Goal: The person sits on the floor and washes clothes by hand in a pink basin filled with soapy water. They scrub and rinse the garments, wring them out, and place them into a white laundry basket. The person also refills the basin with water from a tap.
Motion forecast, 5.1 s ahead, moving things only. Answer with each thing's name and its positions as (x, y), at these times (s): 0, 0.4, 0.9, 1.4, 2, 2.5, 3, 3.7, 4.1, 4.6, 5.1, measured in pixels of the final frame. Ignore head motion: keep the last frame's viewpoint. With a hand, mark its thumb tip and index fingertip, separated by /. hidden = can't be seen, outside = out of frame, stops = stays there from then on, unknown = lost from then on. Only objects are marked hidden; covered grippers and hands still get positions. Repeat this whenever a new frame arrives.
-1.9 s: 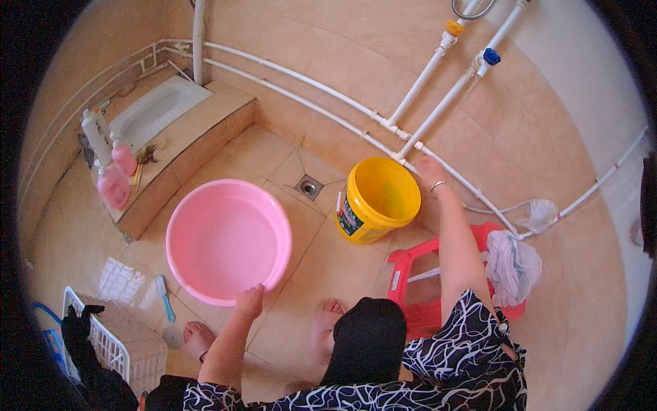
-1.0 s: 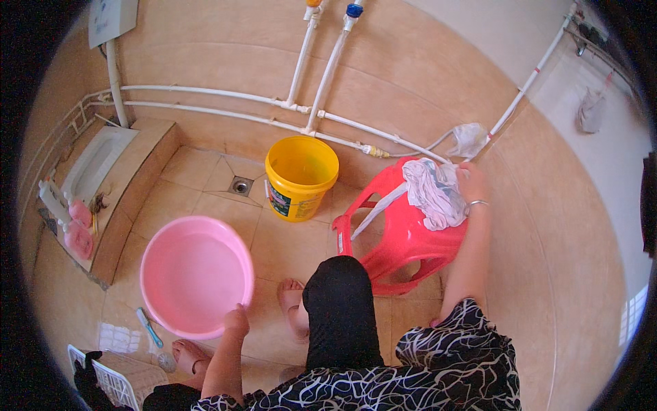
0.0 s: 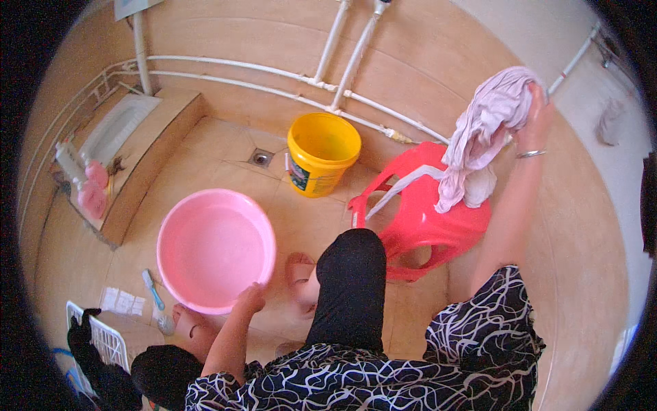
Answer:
pale pink garment with blue print: (487, 125) (369, 55) (214, 237) (229, 255) (227, 264) (232, 269) (214, 267) (220, 259) (212, 261) (217, 257) (217, 266)
left hand: (261, 293)/(260, 289) (266, 279)/(259, 271) (230, 275)/(230, 274) (230, 278)/(230, 277) (224, 261)/(230, 257) (232, 276)/(240, 273) (207, 272)/(212, 270) (216, 272)/(203, 276) (214, 272)/(220, 266) (263, 272)/(266, 274) (212, 274)/(220, 270)
right hand: (530, 92)/(538, 92) outside (215, 224)/(221, 216) (254, 266)/(257, 258) (227, 254)/(233, 257) (239, 267)/(234, 258) (217, 271)/(221, 266) (251, 248)/(256, 239) (215, 270)/(223, 267) (235, 270)/(236, 260) (215, 293)/(208, 286)

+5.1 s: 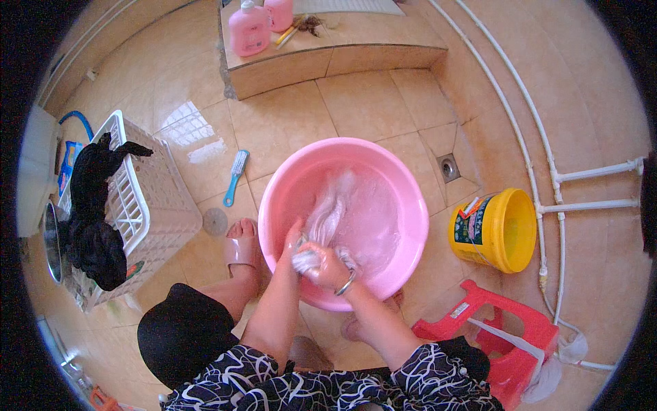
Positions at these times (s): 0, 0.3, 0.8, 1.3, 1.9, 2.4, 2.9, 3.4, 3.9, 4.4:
pale pink garment with blue print: (322, 228) (348, 237) (332, 246) (349, 243) (352, 245) (350, 244) (458, 214) (342, 225) (342, 228) (338, 235)
left hand: (304, 221)/(316, 224) (341, 231)/(346, 232) (314, 233)/(321, 233) (334, 217)/(333, 218) (326, 238)/(326, 217) (345, 199)/(341, 186) (483, 135)/(442, 102) (357, 253)/(352, 238) (326, 225)/(340, 250) (353, 230)/(354, 234)
right hand: (301, 267)/(300, 252) (357, 232)/(359, 227) (323, 222)/(329, 215) (366, 208)/(367, 211) (370, 219)/(367, 216) (417, 247)/(415, 226) (584, 210)/(583, 184) (379, 234)/(391, 220) (347, 231)/(347, 230) (369, 219)/(345, 220)

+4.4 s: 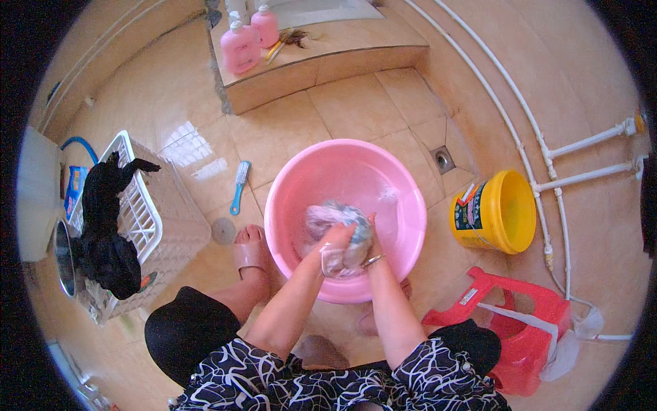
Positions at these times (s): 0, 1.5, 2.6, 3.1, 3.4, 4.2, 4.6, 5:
pale pink garment with blue print: (340, 232) (325, 231) (347, 248) (315, 239) (347, 240) (350, 226) (346, 225) (345, 211)
left hand: (354, 226)/(355, 231) (314, 238)/(315, 242) (353, 259)/(348, 262) (313, 217)/(325, 225) (323, 207)/(327, 209) (323, 230)/(314, 222) (308, 220)/(308, 224) (323, 235)/(319, 226)
right hand: (368, 215)/(345, 217) (349, 243)/(353, 236) (366, 235)/(372, 228) (307, 244)/(311, 234) (377, 216)/(386, 207) (361, 241)/(360, 219) (373, 222)/(370, 220) (362, 235)/(367, 224)

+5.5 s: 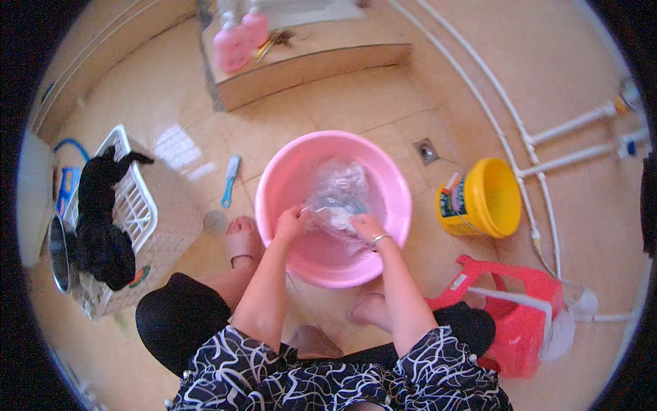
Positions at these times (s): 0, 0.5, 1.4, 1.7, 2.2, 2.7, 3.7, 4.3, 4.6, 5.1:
pink plastic basin: (334, 209) (325, 202) (329, 209) (330, 207) (327, 216) (315, 229) (309, 252) (307, 256) (315, 254) (315, 254)
pale pink garment with blue print: (338, 202) (317, 256) stops
left hand: (308, 214)/(306, 213) (312, 269)/(307, 259) (308, 279)/(312, 273) (308, 278)/(312, 274) (301, 283)/(302, 276) (292, 296)/(293, 293) (283, 323)/(289, 309) (283, 311)/(285, 301) (290, 293)/(292, 289) (322, 327)/(315, 326)
right hand: (350, 220)/(355, 223) (321, 276)/(322, 267) (333, 290)/(330, 284) (324, 280)/(324, 277) (313, 284)/(315, 283) (303, 293)/(307, 292) (297, 332)/(295, 325) (328, 296)/(330, 301) (600, 193)/(594, 197) (623, 141)/(623, 151)

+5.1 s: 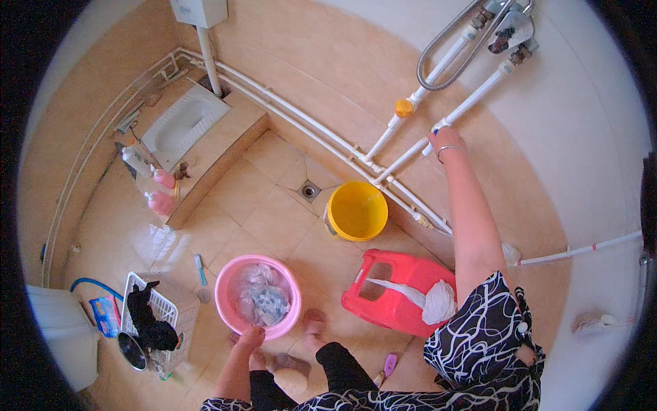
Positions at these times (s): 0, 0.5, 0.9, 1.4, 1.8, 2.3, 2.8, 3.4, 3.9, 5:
left hand: (262, 333)/(261, 334) (263, 345)/(260, 347) (237, 353)/(238, 352) (185, 387)/(187, 386) (188, 390)/(190, 389) (196, 376)/(196, 375) (225, 375)/(226, 378) (226, 374)/(227, 374) (251, 351)/(254, 353) (268, 353)/(269, 355)
right hand: (429, 134)/(440, 137) (437, 144)/(442, 127) (397, 265)/(406, 251) (351, 403)/(353, 405) outside (342, 401)/(341, 403) (388, 358)/(387, 360) (395, 304)/(392, 309) (425, 147)/(432, 133) (423, 144)/(435, 136)

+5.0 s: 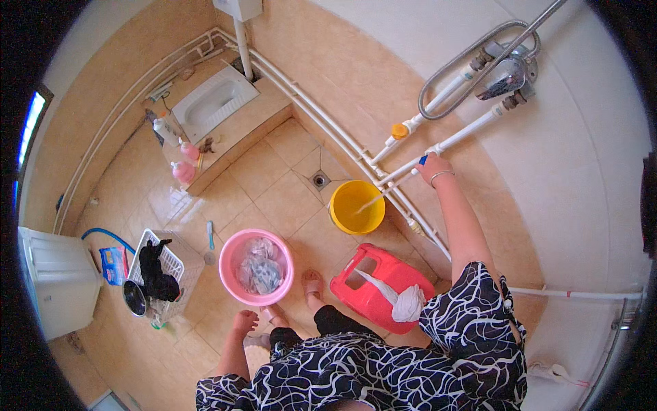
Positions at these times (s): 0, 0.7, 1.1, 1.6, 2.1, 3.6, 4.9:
left hand: (255, 314)/(256, 316) (257, 319)/(258, 320) (260, 324)/(262, 326) (258, 338)/(260, 340) (242, 368)/(247, 369) (192, 363)/(195, 364) (203, 319)/(202, 316)
right hand: (419, 165)/(432, 159) (417, 163)/(433, 159) (418, 164)/(433, 159) (422, 184)/(438, 171) (346, 273)/(349, 267) (308, 324)/(310, 326) (247, 302)/(249, 291)

